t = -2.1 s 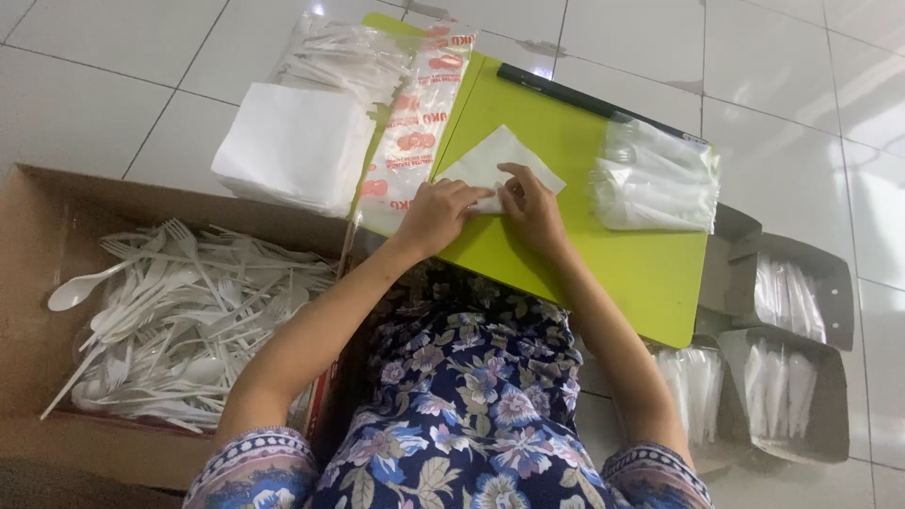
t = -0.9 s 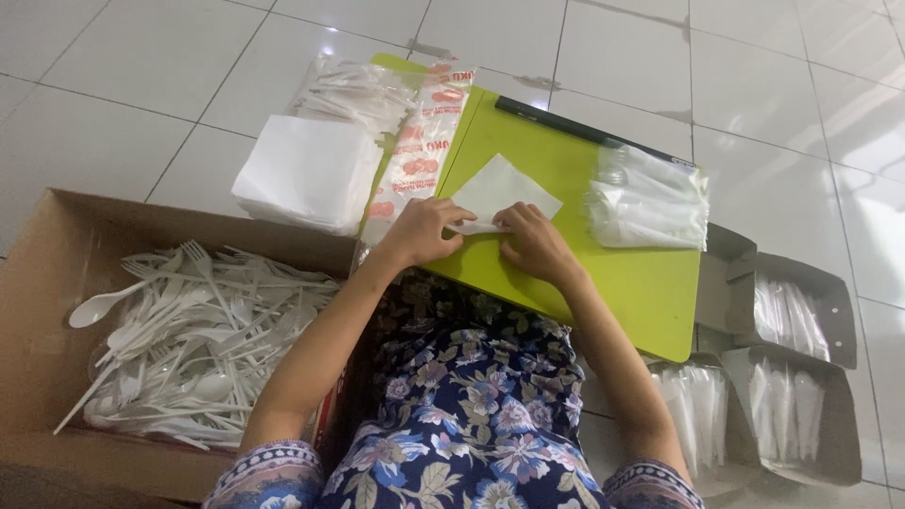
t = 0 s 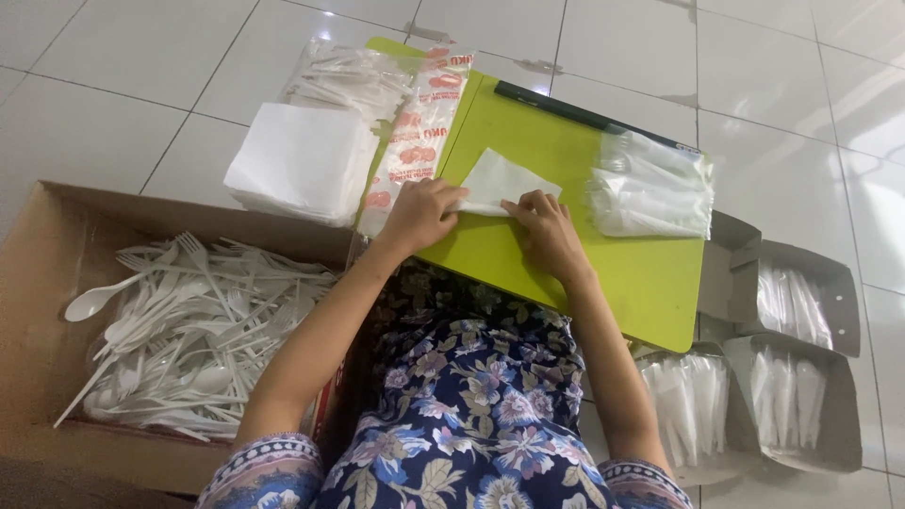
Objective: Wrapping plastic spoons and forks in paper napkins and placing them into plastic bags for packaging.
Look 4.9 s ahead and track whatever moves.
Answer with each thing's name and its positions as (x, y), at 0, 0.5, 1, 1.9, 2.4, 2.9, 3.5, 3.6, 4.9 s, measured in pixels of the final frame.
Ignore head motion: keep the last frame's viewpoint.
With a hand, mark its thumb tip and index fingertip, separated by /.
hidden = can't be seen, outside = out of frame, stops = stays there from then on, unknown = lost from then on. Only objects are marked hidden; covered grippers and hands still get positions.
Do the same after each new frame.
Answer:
left hand: (454, 212)/(465, 197) (441, 193)/(452, 178) (444, 196)/(451, 185) (444, 215)/(445, 195) (443, 195)/(440, 192) (439, 198)/(446, 189) (455, 184)/(447, 187) (455, 183)/(447, 181) (457, 186)/(462, 183)
right hand: (515, 223)/(505, 210) (523, 212)/(517, 210) (530, 207)/(525, 206) (532, 211)/(527, 197) (531, 211)/(531, 210) (530, 210)/(531, 207) (527, 211)/(529, 209) (526, 208)/(529, 207) (531, 199)/(529, 202)

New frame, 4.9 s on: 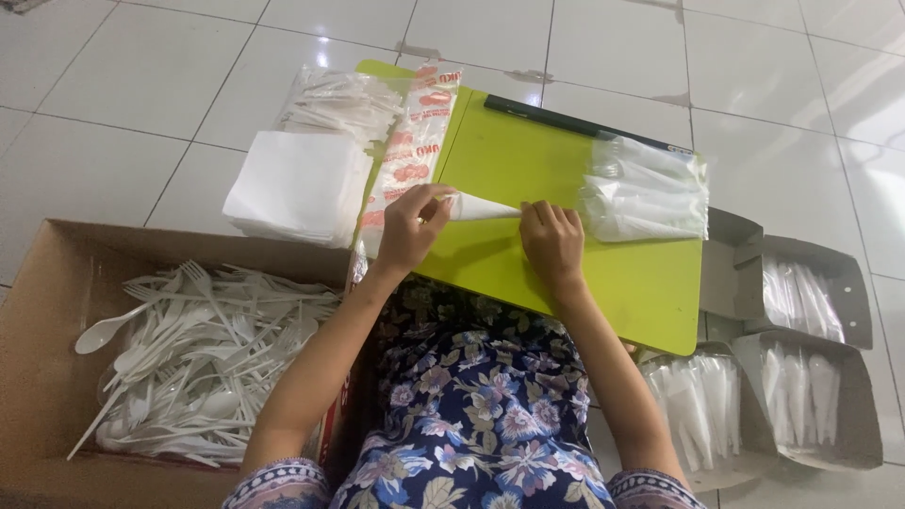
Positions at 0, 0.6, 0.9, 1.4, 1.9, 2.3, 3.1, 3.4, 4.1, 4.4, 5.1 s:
white napkin wrapped around cutlery: (481, 208) (492, 210) (492, 211) (483, 209) (491, 191) (505, 183) (497, 185) stops
left hand: (453, 199)/(457, 195) (459, 206)/(459, 198) (461, 208)/(458, 208) (453, 201)/(448, 195) (453, 195)/(449, 177) (395, 266)/(389, 240) (411, 247)/(390, 235) (401, 261)/(391, 236) (384, 262)/(388, 249) (385, 260)/(384, 261) (397, 276)/(392, 251)
right hand: (528, 206)/(527, 210) (532, 207)/(530, 207) (528, 210)/(529, 206) (524, 211)/(526, 208) (523, 207)/(521, 204) (518, 212)/(522, 206) stops

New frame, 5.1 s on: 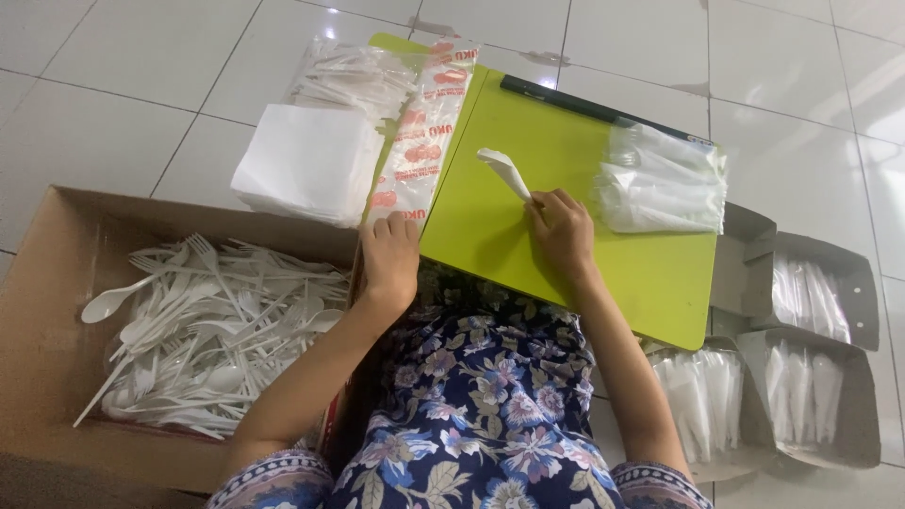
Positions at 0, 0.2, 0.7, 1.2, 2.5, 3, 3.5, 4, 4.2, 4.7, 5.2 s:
white napkin wrapped around cutlery: (508, 174) (508, 173) (506, 174) (508, 171) (573, 173) (572, 174) (566, 182) (552, 201) (531, 205) (510, 249) (486, 279)
small clear plastic bag: hidden hidden hidden (497, 249) (500, 273) (502, 274) (501, 277) (499, 283) (501, 282) (495, 288) (492, 290)
left hand: (402, 261)/(398, 236) (399, 249)/(399, 232) (396, 243)/(396, 245) (460, 245)/(478, 242) (518, 231)/(508, 202) (523, 229)/(514, 203) (525, 232)/(515, 202) (528, 243)/(519, 208) (531, 234)/(519, 209) (524, 260)/(521, 224) (518, 230)/(503, 201)
right hand: (526, 207)/(527, 201) (526, 209)/(527, 201) (525, 209)/(526, 202) (526, 207)/(527, 201) (525, 220)/(529, 216) (526, 218)/(528, 215) (528, 214)/(530, 205) (541, 211)/(544, 205) (514, 226)/(519, 217) (546, 215)/(543, 194) (508, 231)/(506, 234)

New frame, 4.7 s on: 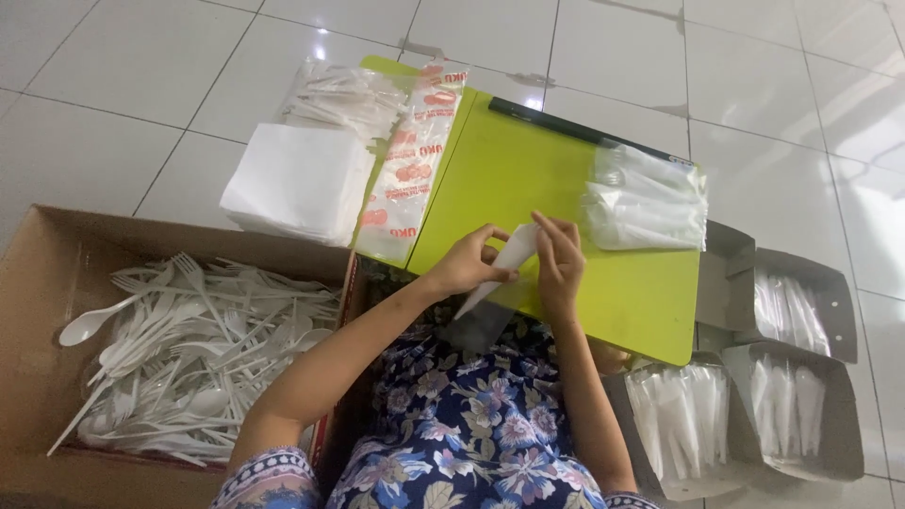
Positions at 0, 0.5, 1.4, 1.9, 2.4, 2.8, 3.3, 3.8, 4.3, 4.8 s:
white napkin wrapped around cutlery: (502, 266) (479, 295) (514, 293) (637, 192) (629, 194) hidden hidden hidden hidden hidden
small clear plastic bag: (488, 304) (485, 306) (523, 296) (637, 192) (629, 194) hidden hidden hidden hidden hidden
left hand: (516, 277)/(512, 241) (510, 247)/(495, 219) (501, 240)/(495, 234) (480, 208)/(477, 203) (476, 210)/(475, 207) (351, 162)/(340, 135) (339, 222)/(319, 180) (343, 244)/(327, 179) (332, 223)/(327, 182) (313, 194)/(314, 192)
right hand: (536, 233)/(534, 212) (501, 249)/(498, 251) (528, 300)/(531, 295) (669, 189)/(666, 184) (629, 199)/(638, 206) (501, 220)/(502, 214) (336, 224)/(331, 205) (332, 233)/(330, 203) (325, 215)/(332, 207) (328, 218)/(324, 190)

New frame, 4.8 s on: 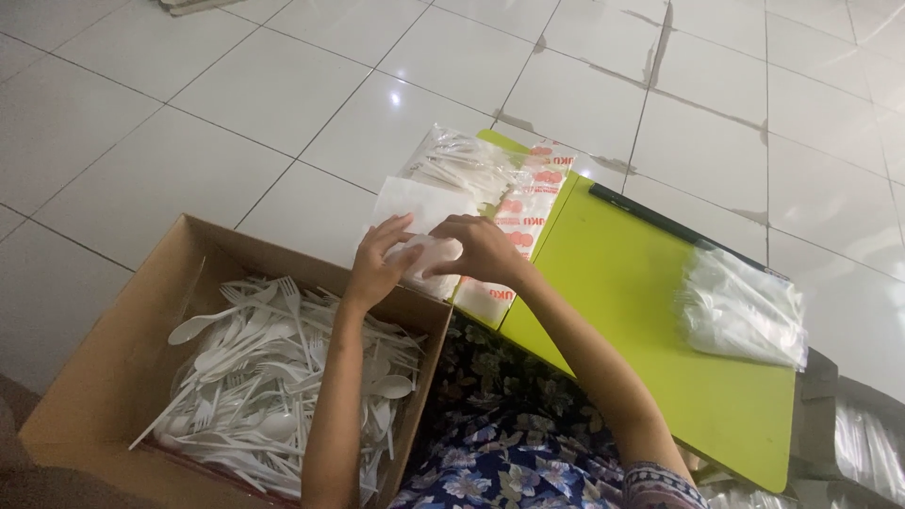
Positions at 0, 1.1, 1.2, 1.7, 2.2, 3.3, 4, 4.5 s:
white paper napkin: (421, 223) (429, 220) (435, 216) (547, 222) (638, 309) (576, 313) stops
left hand: (426, 246)/(421, 241) (436, 256)/(410, 204) (425, 246)/(399, 205) (378, 243)/(394, 247) (580, 352)/(594, 342) (234, 317)/(206, 321) (270, 341)/(258, 338) (233, 342)/(232, 341)
right hand: (432, 268)/(432, 241) (453, 200)/(452, 193) (470, 183)/(469, 180) (593, 200)/(599, 185) (660, 249)/(668, 242) (281, 342)/(259, 319) (325, 319)/(317, 311) (324, 325)/(319, 311)

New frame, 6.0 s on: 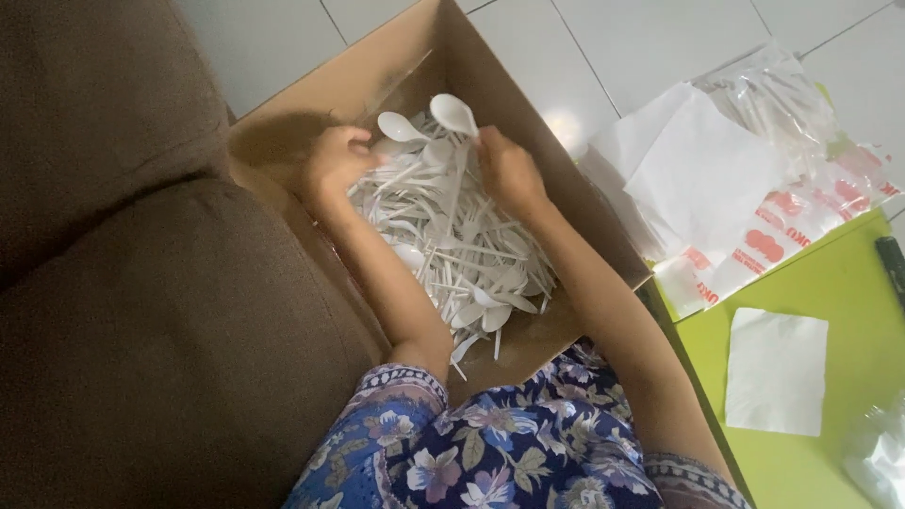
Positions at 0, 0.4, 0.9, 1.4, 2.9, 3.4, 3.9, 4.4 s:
white plastic spoon: hidden hidden hidden hidden (407, 170) (435, 168) (448, 133) (464, 148)
white plastic fork: hidden hidden hidden hidden hidden (443, 189) (451, 135) (462, 140)
left hand: (381, 160)/(366, 138) (404, 165)/(410, 151) (396, 152)/(401, 150) (384, 189)/(388, 172) (376, 163)/(360, 159) (425, 152)/(412, 144) (466, 132)/(458, 143) (463, 134)/(478, 92)
right hand: (483, 145)/(478, 146) (476, 142)/(478, 143) (483, 146)/(480, 131) (483, 149)/(478, 128) (464, 185)/(468, 153) (454, 191)/(465, 190) (445, 152)/(432, 174) (470, 158)/(428, 180)

